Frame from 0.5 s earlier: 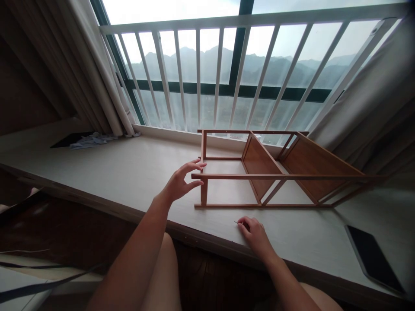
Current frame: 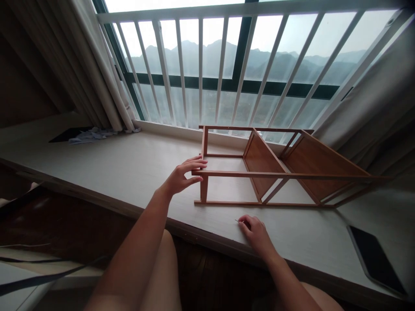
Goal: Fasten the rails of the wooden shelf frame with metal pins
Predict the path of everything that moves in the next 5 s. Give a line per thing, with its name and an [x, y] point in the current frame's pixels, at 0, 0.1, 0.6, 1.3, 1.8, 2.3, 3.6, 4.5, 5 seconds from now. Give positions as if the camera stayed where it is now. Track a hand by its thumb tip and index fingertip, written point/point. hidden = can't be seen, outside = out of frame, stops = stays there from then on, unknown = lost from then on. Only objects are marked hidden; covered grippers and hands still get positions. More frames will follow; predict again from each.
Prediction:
small metal hex key: [239, 221] [239, 221] [238, 221] [236, 216] [223, 218] [201, 190] [202, 190] [204, 189] [205, 188]
left hand: [202, 180]/[207, 168] [201, 181]/[207, 168] [202, 179]/[208, 169] [203, 181]/[207, 170] [186, 180]/[185, 169] [199, 191]/[205, 188] [202, 184]/[204, 186] stops
right hand: [241, 222]/[239, 225] [241, 223]/[239, 224] [240, 223]/[239, 225] [236, 219]/[235, 220] [223, 219]/[226, 224] [202, 194]/[204, 201] [198, 200]/[201, 200] [204, 196]/[203, 200] [202, 198]/[206, 199]

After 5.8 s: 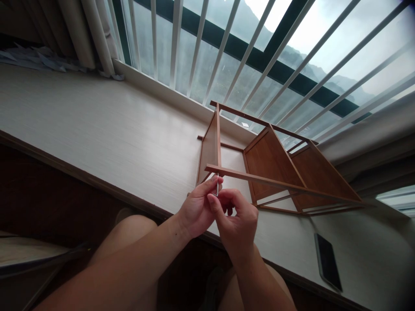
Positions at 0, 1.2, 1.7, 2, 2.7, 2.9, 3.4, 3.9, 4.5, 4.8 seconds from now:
right hand: [212, 199]/[217, 201] [214, 199]/[219, 203] [219, 196]/[215, 201] [223, 196]/[215, 204] [214, 199]/[217, 202] [213, 198]/[216, 202] [224, 196]/[216, 203] [218, 199]/[216, 202] [223, 196]/[215, 203] [223, 196]/[215, 205]

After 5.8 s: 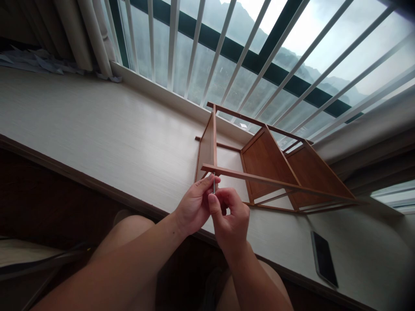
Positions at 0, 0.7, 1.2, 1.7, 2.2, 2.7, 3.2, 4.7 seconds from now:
right hand: [211, 198]/[214, 201] [216, 198]/[212, 200] [213, 198]/[213, 198] [217, 196]/[212, 199] [216, 198]/[213, 202] [214, 197]/[216, 201] [216, 195]/[211, 200] [220, 195]/[212, 204]

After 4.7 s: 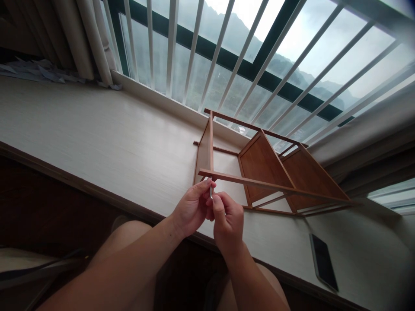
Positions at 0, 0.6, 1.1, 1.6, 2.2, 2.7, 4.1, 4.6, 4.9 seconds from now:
right hand: [216, 199]/[208, 209] [209, 204]/[217, 199] [203, 204]/[211, 197] [204, 203]/[210, 196] [211, 204]/[211, 205] [208, 202]/[214, 200] [211, 201]/[216, 198] [209, 200]/[211, 196] [218, 194]/[212, 199]

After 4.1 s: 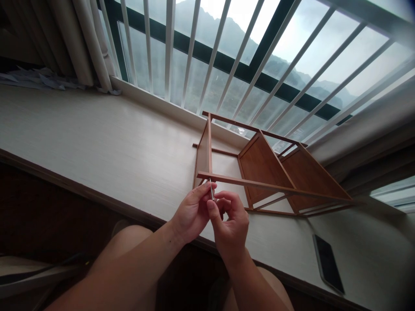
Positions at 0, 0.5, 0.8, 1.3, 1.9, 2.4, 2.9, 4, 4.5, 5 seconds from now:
right hand: [210, 204]/[215, 200] [208, 203]/[211, 199] [217, 196]/[211, 201] [208, 205]/[213, 199] [214, 201]/[206, 205] [213, 204]/[211, 203] [206, 206]/[210, 200] [217, 196]/[205, 204] [208, 205]/[211, 205] [213, 198]/[208, 201]

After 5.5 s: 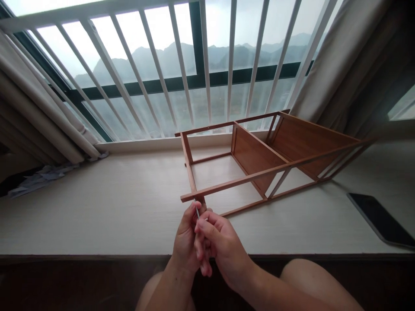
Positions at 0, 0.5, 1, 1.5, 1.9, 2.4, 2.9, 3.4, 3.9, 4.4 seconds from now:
left hand: [196, 205]/[200, 218] [198, 204]/[199, 210] [199, 202]/[200, 205] [195, 203]/[204, 207] [198, 205]/[206, 209] [199, 203]/[200, 208] [198, 202]/[200, 205] [197, 206]/[202, 224] [197, 202]/[203, 216] [199, 203]/[201, 204]
right hand: [200, 219]/[198, 230] [194, 230]/[201, 229] [197, 222]/[202, 221] [202, 214]/[200, 227] [202, 219]/[201, 228] [195, 229]/[202, 229] [195, 224]/[202, 221] [203, 214]/[196, 226] [203, 213]/[205, 225] [201, 221]/[201, 225]

